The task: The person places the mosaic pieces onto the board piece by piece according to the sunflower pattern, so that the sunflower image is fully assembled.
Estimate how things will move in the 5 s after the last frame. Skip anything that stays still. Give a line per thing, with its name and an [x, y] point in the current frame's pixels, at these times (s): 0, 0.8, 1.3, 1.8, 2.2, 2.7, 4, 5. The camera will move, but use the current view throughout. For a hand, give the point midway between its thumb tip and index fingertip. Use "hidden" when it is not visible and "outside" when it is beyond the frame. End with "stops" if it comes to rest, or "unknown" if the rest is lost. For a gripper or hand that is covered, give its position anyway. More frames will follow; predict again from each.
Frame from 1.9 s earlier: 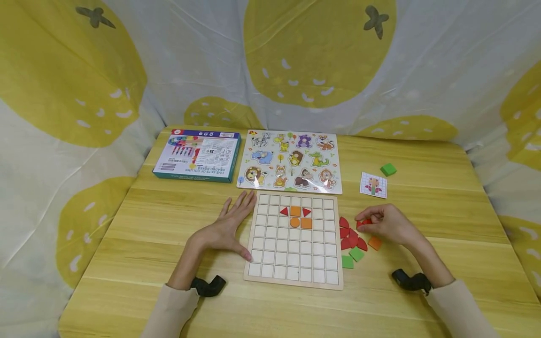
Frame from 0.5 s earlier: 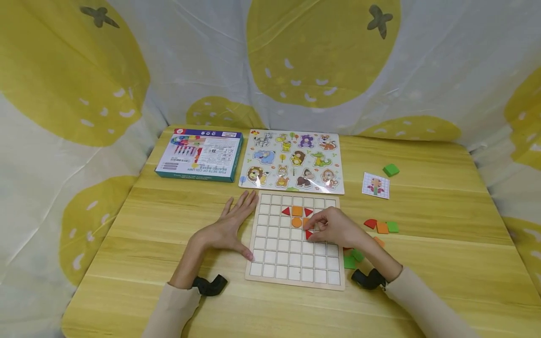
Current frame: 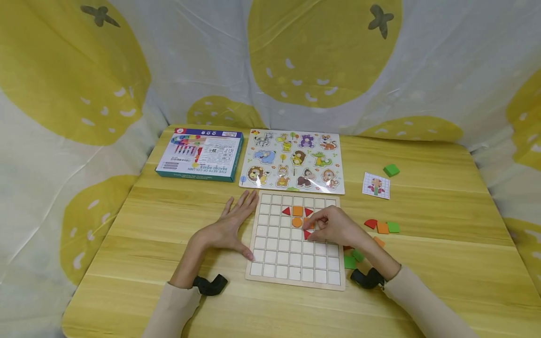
orange square tile: [383, 228] [383, 228] [383, 228] [383, 229] [383, 229] [378, 227] [300, 235] [299, 234]
right hand: [300, 236] [299, 235] [319, 222] [367, 223] [381, 230] [375, 229] [295, 238] [293, 237]

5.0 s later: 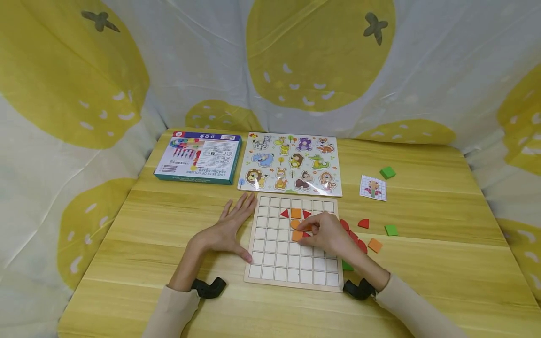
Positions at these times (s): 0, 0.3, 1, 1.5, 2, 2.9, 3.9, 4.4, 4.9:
red triangle tile: hidden hidden hidden hidden hidden [354, 229] [356, 228] [357, 223] [300, 233]
right hand: [291, 239] [290, 239] [288, 239] [291, 237] [342, 232] [350, 229] [354, 231] [352, 226] [295, 236]

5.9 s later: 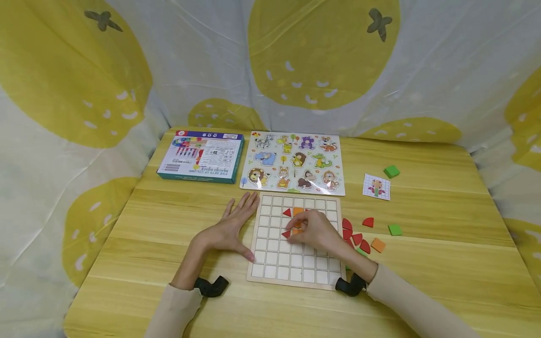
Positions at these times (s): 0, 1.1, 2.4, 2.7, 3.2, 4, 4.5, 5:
orange square tile: [378, 245] [378, 245] [372, 244] [373, 239] [371, 229] [289, 224] stops
right hand: [281, 238] [282, 233] [370, 245] [370, 240] [366, 233] [285, 227] stops

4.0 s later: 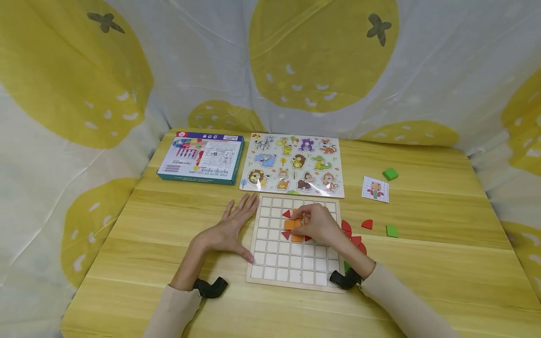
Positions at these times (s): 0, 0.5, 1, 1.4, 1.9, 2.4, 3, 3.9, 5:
right hand: [285, 228] [282, 228] [283, 227] [283, 227] [281, 225] [282, 222] [348, 224] [358, 233] [353, 249]

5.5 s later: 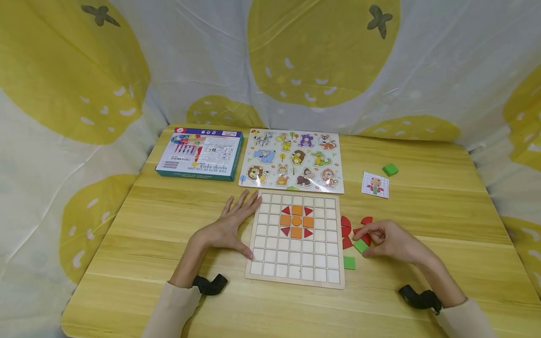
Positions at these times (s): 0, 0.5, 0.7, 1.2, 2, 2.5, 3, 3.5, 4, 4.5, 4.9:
green square tile: [361, 246] [363, 245] [365, 243] [319, 238] [297, 245] stops
red quarter-circle tile: [367, 221] [367, 221] [367, 221] [367, 221] [367, 221] [367, 221] [367, 221] [367, 221] [366, 219] [354, 220] [313, 242]
right hand: [354, 249] [357, 248] [357, 245] [314, 243] [294, 247] [291, 248] [324, 234] [368, 224] [365, 221] [351, 223] [311, 244]

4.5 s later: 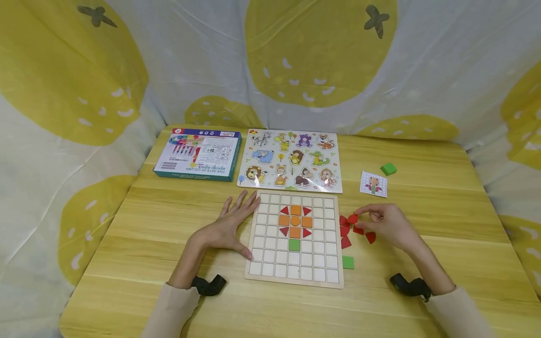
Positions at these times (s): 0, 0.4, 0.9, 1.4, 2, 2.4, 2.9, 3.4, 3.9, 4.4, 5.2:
red quarter-circle tile: [353, 220] [312, 242] [308, 246] stops
red quarter-circle tile: [343, 221] [343, 221] [343, 221] [343, 221] [343, 221] [343, 221] [347, 217] [348, 218] [337, 226] [323, 246] [319, 247]
right hand: [349, 222] [309, 244] [303, 249] [302, 249] [317, 239] [345, 223] [343, 219] [341, 221] [331, 230] [315, 250] [313, 250]

